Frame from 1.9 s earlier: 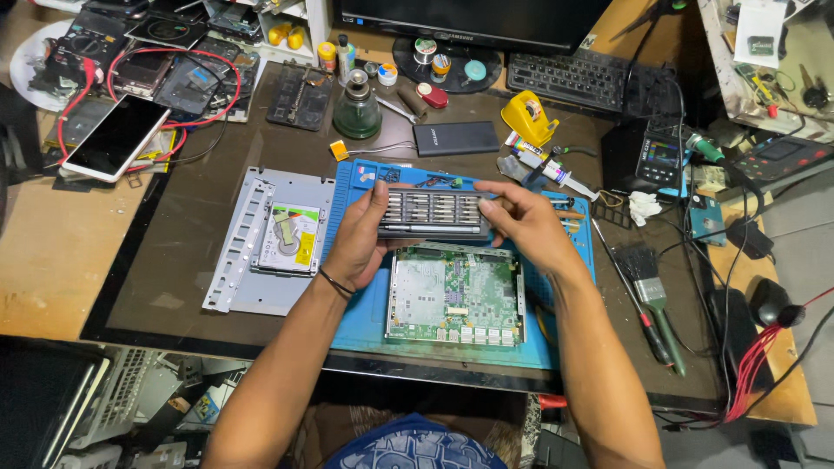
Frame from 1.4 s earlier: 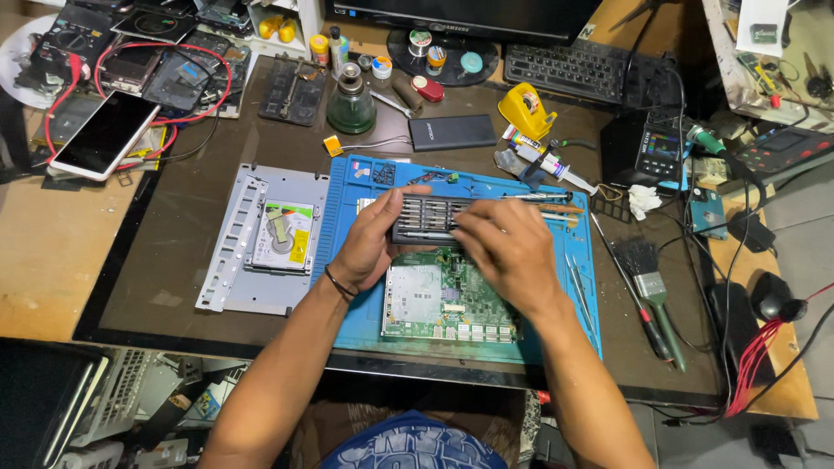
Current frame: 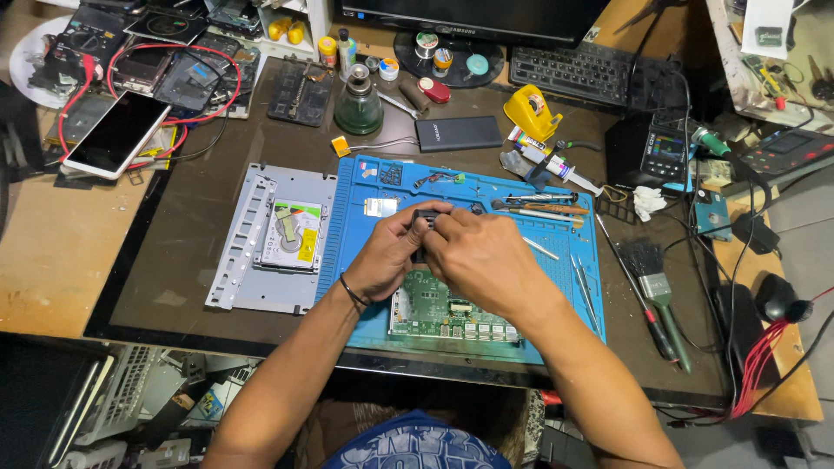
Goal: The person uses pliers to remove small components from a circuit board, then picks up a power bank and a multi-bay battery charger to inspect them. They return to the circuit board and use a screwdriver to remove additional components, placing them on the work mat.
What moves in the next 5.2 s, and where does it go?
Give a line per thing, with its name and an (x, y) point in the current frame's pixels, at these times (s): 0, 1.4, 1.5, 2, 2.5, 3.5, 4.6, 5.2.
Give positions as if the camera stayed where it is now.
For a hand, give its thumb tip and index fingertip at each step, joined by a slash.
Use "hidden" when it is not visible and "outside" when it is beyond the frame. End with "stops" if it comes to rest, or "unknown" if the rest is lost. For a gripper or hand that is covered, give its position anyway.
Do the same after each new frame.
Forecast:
gray screwdriver bit tray: (427, 224) (453, 232) (454, 232) (455, 234) (454, 236) (441, 228) (448, 228) (451, 239)
left hand: (427, 216)/(447, 204) (404, 200)/(431, 199) (404, 199)/(433, 200) (405, 201)/(434, 201) (410, 204)/(436, 202) (400, 197)/(428, 195) (395, 195)/(425, 194) (411, 208)/(440, 208)
right hand: (429, 247)/(440, 249) (550, 230)/(536, 233) (540, 230)/(527, 232) (521, 238)/(514, 234) (503, 230)/(494, 227) (473, 206)/(470, 211) (520, 244)/(524, 235) (479, 228)/(470, 221)

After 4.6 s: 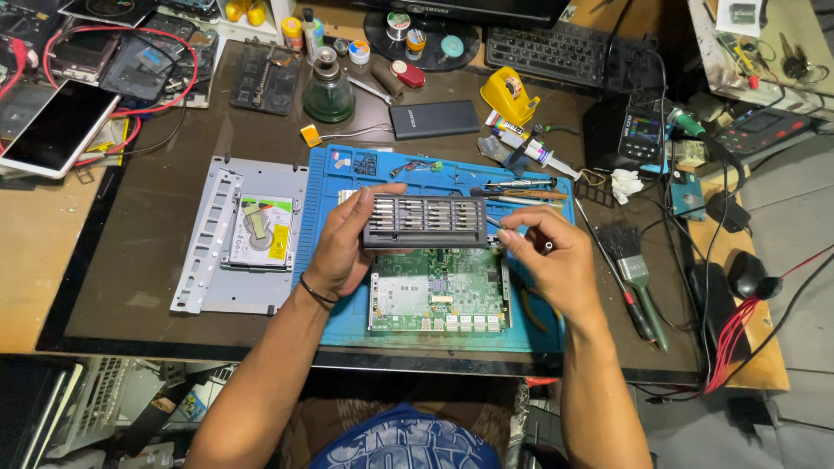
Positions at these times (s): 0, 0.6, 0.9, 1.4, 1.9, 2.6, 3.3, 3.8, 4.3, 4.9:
gray screwdriver bit tray: (425, 220) (428, 232) (429, 233) (432, 232) (433, 238) (430, 230) (431, 226) (406, 200) stops
slim gray precision screwdriver: (543, 244) hidden hidden hidden hidden (565, 208) (549, 229) (522, 255) (524, 249) (525, 243)
left hand: (368, 188)/(400, 185) (384, 201)/(416, 199) (384, 200)/(414, 199) (383, 199)/(412, 196) (388, 203)/(414, 200) (386, 203)/(410, 198) (378, 196)/(406, 192) (344, 179)/(375, 170) stops
right hand: (499, 234)/(503, 224) (456, 219)/(447, 213) (466, 212)/(461, 206) (490, 209)/(487, 206) (440, 223)/(449, 218) (483, 228)/(490, 232) (499, 223)/(503, 221) (493, 256)/(488, 249) (476, 262)/(460, 253) (471, 258)/(464, 258)

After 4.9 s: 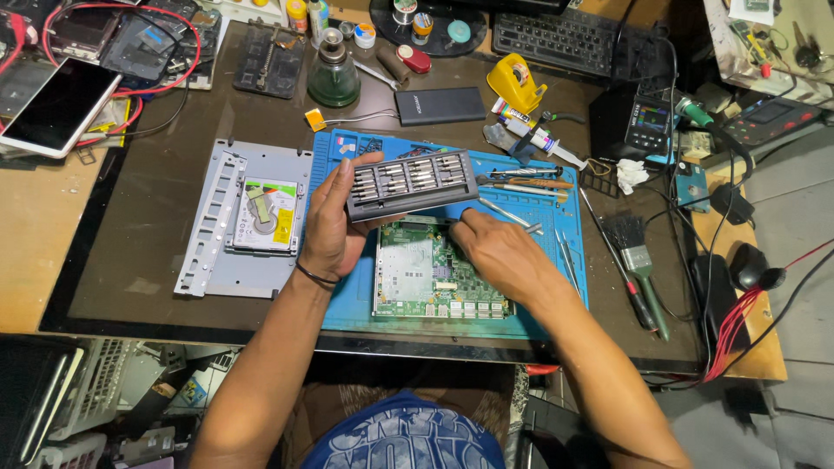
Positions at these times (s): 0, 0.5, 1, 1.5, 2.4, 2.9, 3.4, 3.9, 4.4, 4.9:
gray screwdriver bit tray: (412, 184) (413, 185) (424, 204) (422, 200) (408, 188) (406, 186) (405, 204) (405, 203) (405, 201) (415, 204)
dark gray screwdriver case sleeve: (439, 106) (439, 106) (439, 106) (439, 106) (436, 107) (431, 113) (403, 177) (407, 177) (407, 172) (409, 181)
slim gray precision screwdriver: (532, 229) hidden hidden hidden hidden hidden (416, 117) (405, 115) hidden hidden
left hand: (347, 163)/(378, 154) (347, 163)/(380, 155) (372, 173)/(401, 171) (365, 169)/(395, 166) (343, 159)/(376, 158) (341, 157)/(372, 155) (323, 158)/(366, 156) (329, 154)/(364, 155) (317, 152)/(363, 154) (356, 163)/(367, 157)
right hand: (477, 245)/(470, 244) (492, 240)/(483, 232) (481, 196)/(482, 203) (508, 191)/(503, 176) (439, 114)/(437, 99) (459, 109)/(429, 83) (416, 161)/(408, 158) (410, 154)/(405, 158) (430, 149)/(415, 153) (429, 167)/(410, 160)

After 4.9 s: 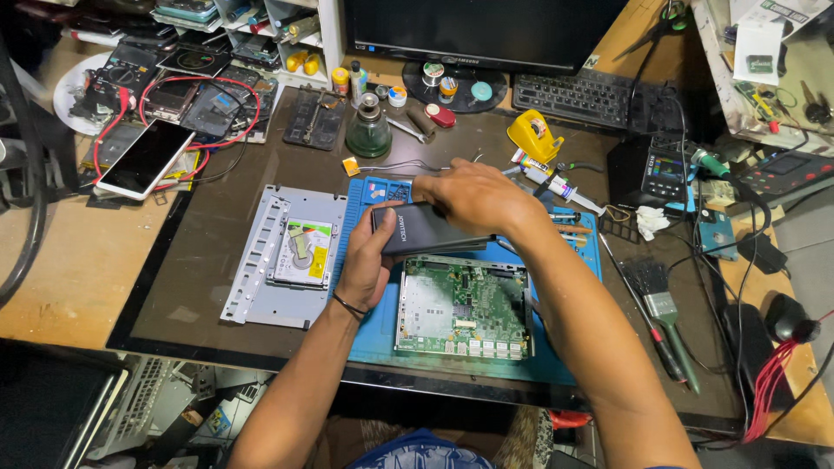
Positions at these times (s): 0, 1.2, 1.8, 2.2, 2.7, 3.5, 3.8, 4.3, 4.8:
dark gray screwdriver case sleeve: (434, 227) (461, 229) (468, 149) (483, 153) stops
slim gray precision screwdriver: hidden (534, 226) (592, 438) (560, 414) (576, 332) (520, 263) (502, 270) stops
left hand: (387, 210)/(397, 204) (413, 211)/(417, 207) (455, 132)/(448, 137) (470, 179)/(452, 134) (467, 186)/(469, 160) (477, 283)/(478, 279) (475, 282)/(475, 280) (487, 276)/(499, 265) (476, 292)/(484, 273)
right hand: (452, 214)/(435, 208) (529, 242)/(530, 212) (583, 437)/(549, 432) (549, 412)/(528, 375) (584, 350)/(577, 320) (514, 262)/(528, 256) (489, 276)/(495, 264) (526, 282)/(511, 265) (499, 262)/(505, 258)

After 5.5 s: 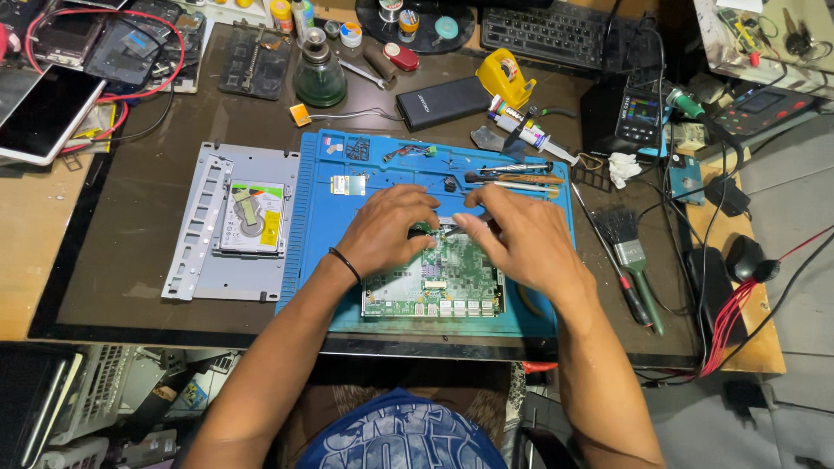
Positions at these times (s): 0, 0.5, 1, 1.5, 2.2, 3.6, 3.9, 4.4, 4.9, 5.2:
slim gray precision screwdriver: (480, 218) (473, 224) (493, 213) (493, 226) (472, 236) (470, 233) (461, 233) (454, 227) (447, 220) (446, 219)
left hand: (432, 242)/(434, 232) (437, 242)/(440, 231) (444, 226)/(446, 222) (421, 203)/(423, 191) (369, 186)/(374, 183) (386, 189)/(394, 185) (396, 203)/(405, 201) stops
right hand: (467, 222)/(471, 206) (471, 225)/(472, 210) (508, 204)/(508, 188) (513, 229)/(510, 225) (488, 229)/(493, 232) (481, 228)/(487, 222) (473, 226)/(473, 217) (429, 213)/(458, 209) (439, 224)/(446, 211) (446, 219)/(459, 212)

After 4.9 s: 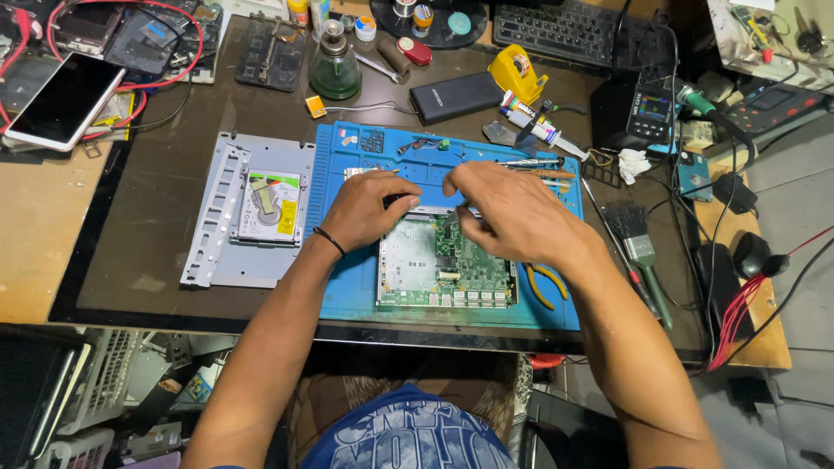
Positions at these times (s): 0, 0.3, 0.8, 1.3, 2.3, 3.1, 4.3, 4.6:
slim gray precision screwdriver: (467, 208) (465, 208) (466, 207) (464, 209) (472, 203) (472, 200) (512, 246) (512, 275)
left hand: (415, 196)/(422, 193) (414, 197)/(421, 194) (414, 203)/(422, 197) (414, 204)/(424, 199) (423, 218)/(431, 207) (429, 224)/(435, 210) (437, 238)/(437, 237) (414, 196)/(416, 197)
right hand: (459, 213)/(466, 200) (465, 208)/(478, 201) (467, 212)/(459, 188) (464, 202)/(462, 195) (456, 204)/(461, 191) (457, 199)/(457, 187) (525, 237)/(521, 226) (527, 263)/(525, 256)

